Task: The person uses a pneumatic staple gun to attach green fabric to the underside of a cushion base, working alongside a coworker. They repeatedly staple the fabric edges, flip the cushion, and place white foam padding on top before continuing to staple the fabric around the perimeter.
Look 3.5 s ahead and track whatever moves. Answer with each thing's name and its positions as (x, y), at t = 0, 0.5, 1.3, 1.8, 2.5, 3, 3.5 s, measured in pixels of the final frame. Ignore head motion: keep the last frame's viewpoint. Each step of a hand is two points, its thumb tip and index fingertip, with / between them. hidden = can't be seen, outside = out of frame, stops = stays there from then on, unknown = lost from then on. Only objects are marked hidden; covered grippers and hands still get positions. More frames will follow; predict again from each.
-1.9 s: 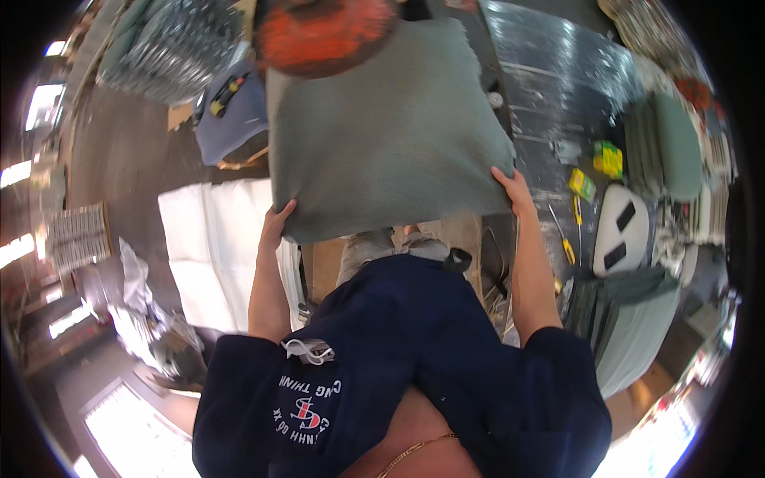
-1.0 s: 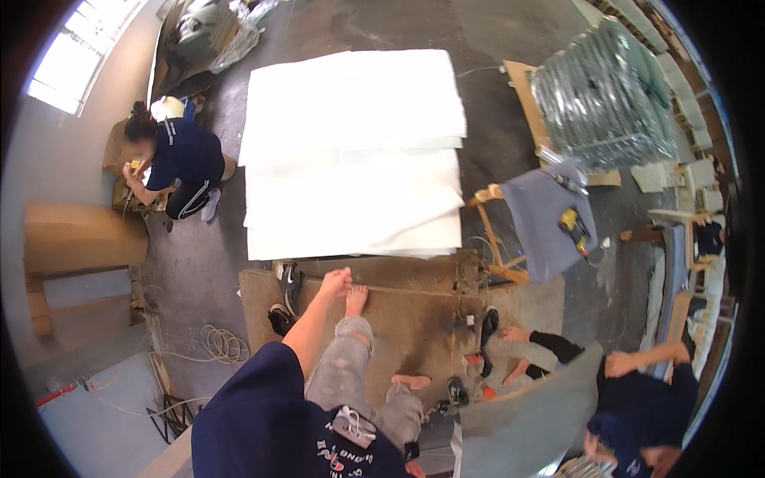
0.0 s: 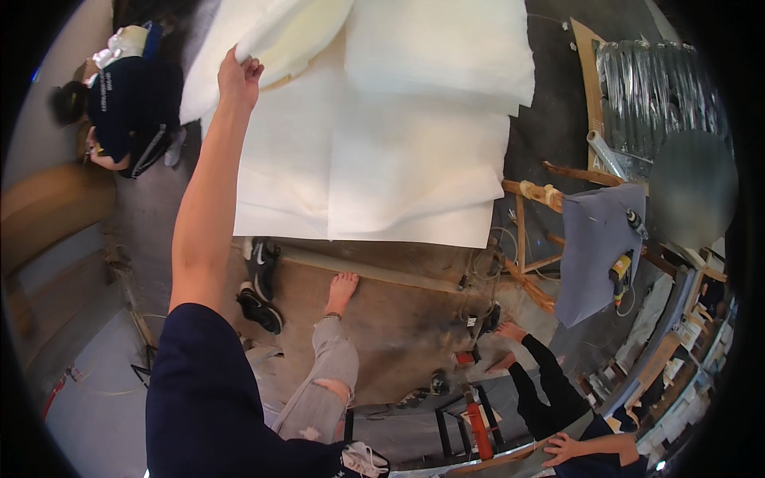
plywood seat base with white foam padding: (275, 42) outside outside outside outside outside outside
right hand: (378, 454)/(382, 452) (386, 462)/(452, 437) outside outside outside outside outside

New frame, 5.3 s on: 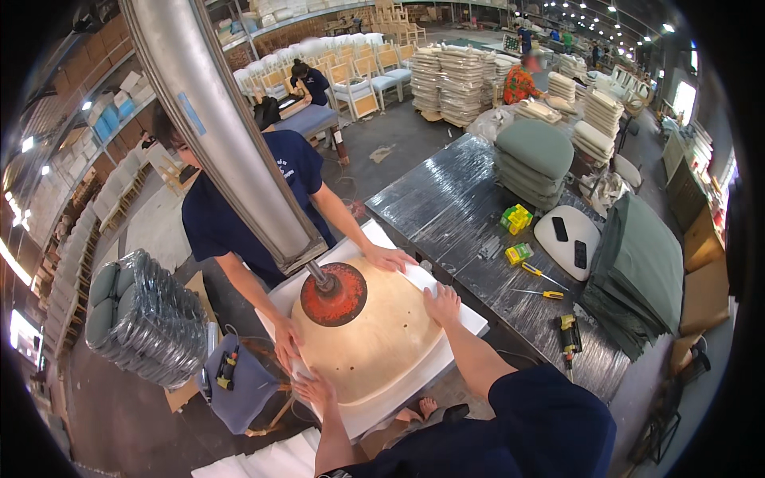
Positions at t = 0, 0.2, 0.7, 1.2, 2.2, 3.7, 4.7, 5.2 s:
left hand: (312, 369)/(296, 376) (313, 368)/(296, 374) (307, 374)/(295, 388) (314, 369)/(304, 381) (312, 368)/(301, 381) (351, 367)/(327, 359) (359, 373)/(340, 365) (454, 340)/(441, 321)
right hand: (426, 293)/(441, 285) (428, 294)/(443, 285) (428, 292)/(442, 285) (433, 283)/(444, 276) (427, 268)/(437, 262) (423, 290)/(428, 273) (448, 316)/(442, 305) (543, 355)/(554, 349)

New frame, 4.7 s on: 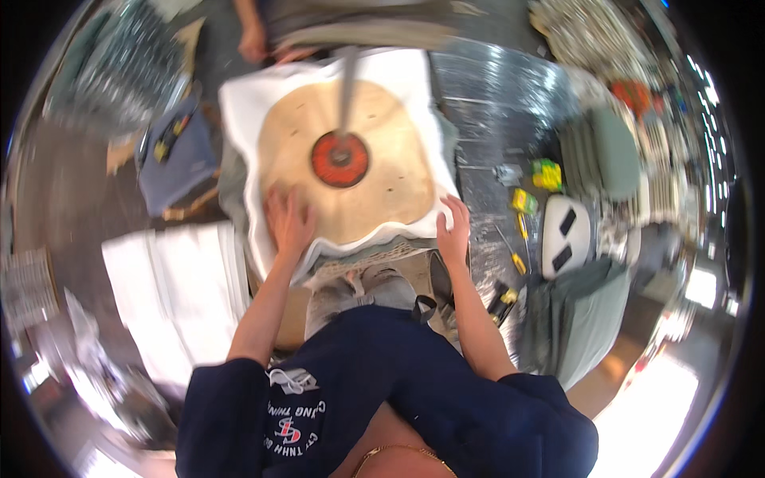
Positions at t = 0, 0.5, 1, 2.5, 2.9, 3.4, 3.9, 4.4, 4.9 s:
green fabric sheet: (235, 191) (235, 191) (235, 191) (424, 173) (406, 175) (397, 183) (406, 179) (407, 201) (418, 182)
yellow pneumatic staple gun: (504, 301) (504, 301) (499, 298) (480, 283) (500, 258) (472, 217) (444, 224) (472, 229) (477, 227)
left hand: (309, 207)/(293, 186) (425, 240)/(429, 212) (367, 210)/(342, 202) (408, 216)/(406, 215) (400, 221)/(404, 229) (390, 226)/(397, 233) (370, 172)/(367, 175) (405, 216)/(404, 197) (414, 208)/(391, 214)
right hand: (440, 216)/(443, 201) (470, 305)/(481, 309) (478, 302)/(478, 308) (452, 297)/(461, 281) (455, 286)/(465, 253) (443, 261)/(438, 228) (418, 236)/(412, 219) (441, 254)/(438, 219) (460, 250)/(452, 217)

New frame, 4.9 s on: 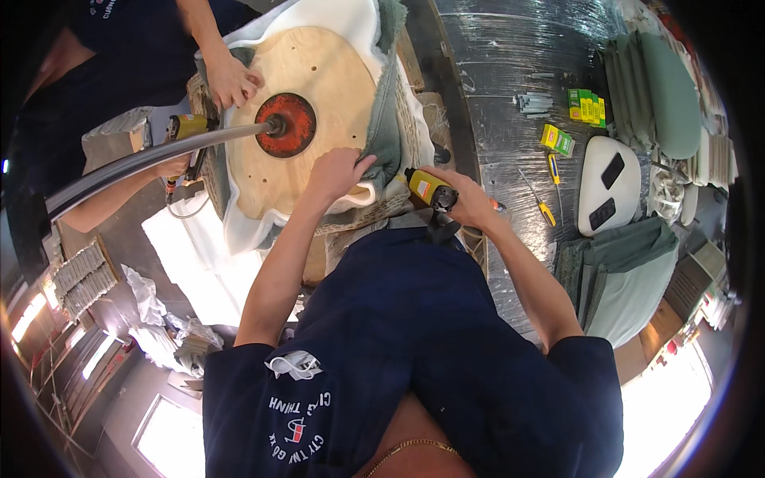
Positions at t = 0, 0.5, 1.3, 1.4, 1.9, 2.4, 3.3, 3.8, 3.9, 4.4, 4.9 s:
green fabric sheet: (382, 125) (383, 115) (386, 106) (378, 99) (377, 120) (373, 100) (373, 118) (371, 111) stops
yellow pneumatic staple gun: (433, 191) (412, 172) (402, 150) (394, 143) (431, 208) (420, 220) (395, 222) (396, 221) (397, 222) (398, 218) (389, 219)
left hand: (374, 160)/(351, 169) (375, 162)/(361, 175) (377, 163)/(371, 175) (369, 162)/(364, 167) (393, 174)/(363, 160) (394, 159)/(373, 140) (373, 167)/(364, 161) (379, 182)/(356, 174) (379, 173)/(360, 168) (381, 162)/(357, 160) (367, 150)/(350, 148)
right hand: (438, 206)/(423, 167) (424, 183)/(396, 150) (419, 154)/(378, 143) (412, 148)/(371, 137) (432, 220)/(430, 185) (411, 232)/(431, 203) (382, 236)/(412, 199) (383, 232)/(413, 197) (384, 232)/(414, 197) (386, 230)/(415, 195) (383, 233)/(405, 193)

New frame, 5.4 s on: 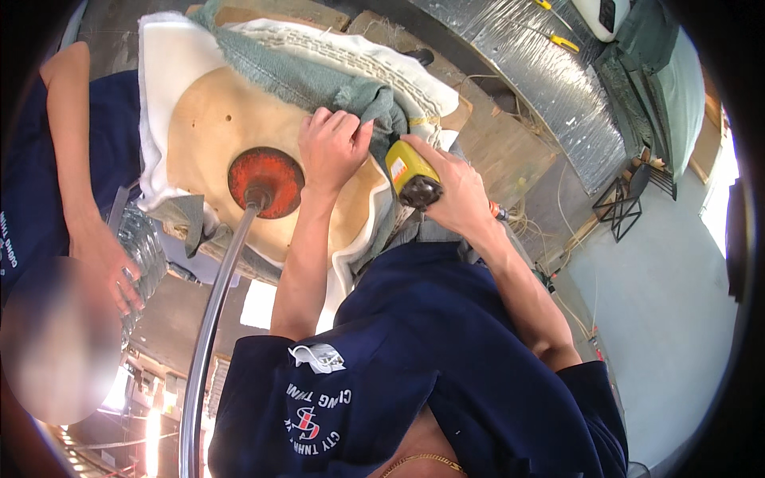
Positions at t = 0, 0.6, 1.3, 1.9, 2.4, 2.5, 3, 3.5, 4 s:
green fabric sheet: (320, 86) (313, 78) (320, 78) (354, 97) (369, 209) (371, 215) (372, 222) (365, 227) (357, 243)
yellow pneumatic staple gun: (414, 174) (403, 178) (376, 176) (420, 159) (472, 218) (470, 225) (439, 261) (426, 264) (415, 269)
left hand: (369, 123)/(352, 136) (360, 99)/(344, 116) (347, 84)/(326, 108) (375, 277)/(355, 257) (326, 246)/(328, 234) (326, 237)/(329, 223) (365, 277)/(379, 274) (341, 263)/(344, 262) (336, 265)/(337, 260)
right hand: (416, 195)/(405, 141) (412, 203)/(393, 144) (390, 190)/(371, 143) (429, 177)/(421, 133) (466, 228)/(474, 199) (465, 236)/(474, 208) (432, 269)/(447, 247) (419, 270)/(437, 251) (407, 278)/(424, 254)

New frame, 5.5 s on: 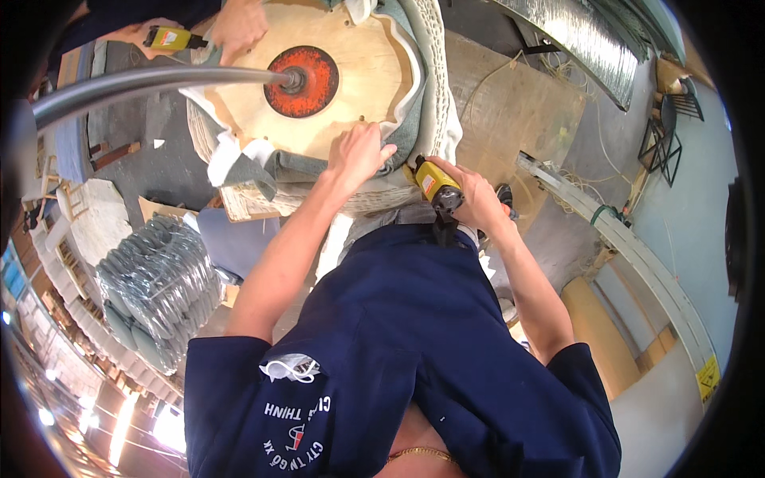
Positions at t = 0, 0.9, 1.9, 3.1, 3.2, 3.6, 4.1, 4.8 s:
green fabric sheet: (400, 137) (402, 128) (407, 123) (404, 96) (401, 81) outside (370, 12) (382, 22)
yellow pneumatic staple gun: (438, 185) (450, 159) (448, 132) (417, 112) (412, 111) (432, 123) (495, 6) outside
left hand: (392, 147)/(374, 143) (400, 131)/(388, 129) (399, 133)/(389, 138) (395, 129)/(393, 136) (392, 132)/(388, 137) (411, 17)/outside (428, 10)/outside (410, 49)/(387, 28)
right hand: (448, 205)/(431, 159) (452, 181)/(433, 136) (457, 141)/(425, 111) (440, 120)/(400, 98) (436, 122)/(399, 98) (452, 135)/(440, 107) (493, 24)/(494, 21) (405, 1)/outside

